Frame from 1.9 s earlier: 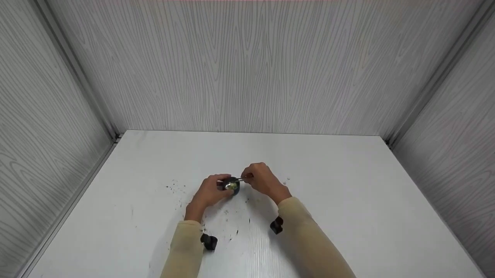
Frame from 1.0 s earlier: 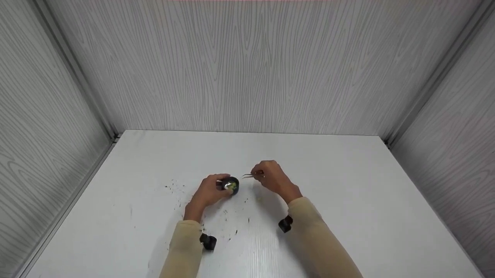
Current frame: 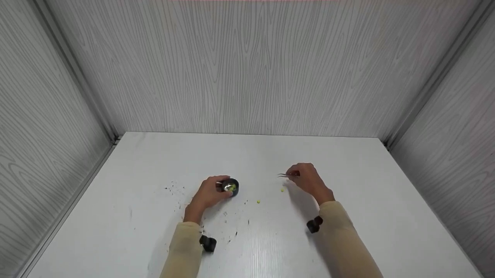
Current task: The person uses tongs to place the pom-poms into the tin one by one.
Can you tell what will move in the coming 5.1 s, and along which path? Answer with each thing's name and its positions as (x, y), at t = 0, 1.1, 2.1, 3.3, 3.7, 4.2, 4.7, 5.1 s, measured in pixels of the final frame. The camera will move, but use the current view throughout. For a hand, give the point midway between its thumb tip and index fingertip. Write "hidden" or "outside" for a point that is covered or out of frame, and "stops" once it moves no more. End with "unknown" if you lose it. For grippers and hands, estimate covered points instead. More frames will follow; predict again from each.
metal tweezers: (288, 175) (298, 178) (294, 177) (275, 176) (270, 174) (263, 175) (253, 175) (244, 178)
white pom-pom: (286, 181) (287, 181) (282, 180) (263, 180) (258, 179) (252, 180) (242, 181) (234, 183)
right hand: (284, 173) (296, 175) (291, 174) (272, 173) (268, 172) (260, 172) (250, 173) (241, 174)

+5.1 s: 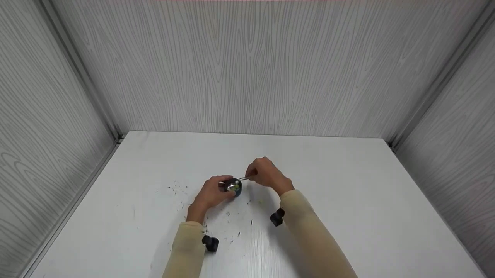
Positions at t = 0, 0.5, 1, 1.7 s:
metal tweezers: (247, 178) (242, 180) (243, 180) (263, 178)
right hand: (244, 174) (239, 176) (240, 175) (260, 176)

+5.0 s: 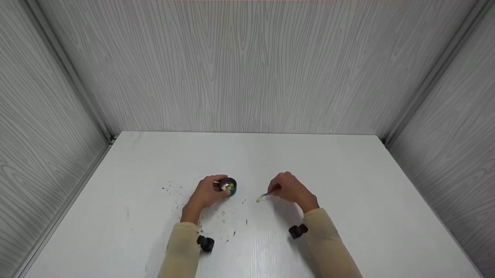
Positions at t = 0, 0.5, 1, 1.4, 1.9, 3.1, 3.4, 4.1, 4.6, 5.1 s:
metal tweezers: (268, 194) (268, 193) (264, 189) (254, 181) (241, 180) (267, 176) (275, 177) (285, 180) (289, 183) (291, 185)
yellow pom-pom: (258, 200) (257, 198) (253, 193) (243, 186) (231, 185) hidden hidden hidden hidden hidden
right hand: (267, 190) (267, 188) (262, 185) (253, 178) (240, 175) (264, 174) (272, 175) (282, 178) (285, 180) (288, 182)

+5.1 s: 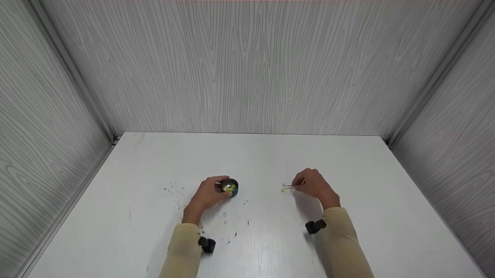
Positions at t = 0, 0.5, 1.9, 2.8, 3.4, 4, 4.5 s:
metal tweezers: (293, 186) (293, 187) (269, 185) (253, 180) (245, 179) (243, 178) (241, 180)
yellow pom-pom: (282, 190) (282, 190) (258, 188) (242, 184) (235, 183) (234, 184) hidden
right hand: (291, 183) (290, 184) (267, 182) (250, 177) (242, 175) stops

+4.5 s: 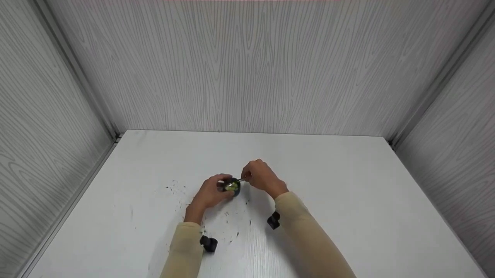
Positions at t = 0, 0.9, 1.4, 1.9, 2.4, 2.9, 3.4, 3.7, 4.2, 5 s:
metal tweezers: (243, 179) (259, 173) (280, 174) (291, 177) (295, 179) (297, 181) (296, 182) (296, 182) (293, 181) (271, 176)
pale grey pom-pom: (285, 184) (285, 184) (285, 184) (285, 184) (285, 184) (285, 184) (285, 184) (285, 185) (282, 184) (261, 180)
right hand: (241, 174) (257, 169) (277, 172) (287, 174) (292, 176) (295, 178) (294, 179) (294, 179) (291, 177) (269, 173)

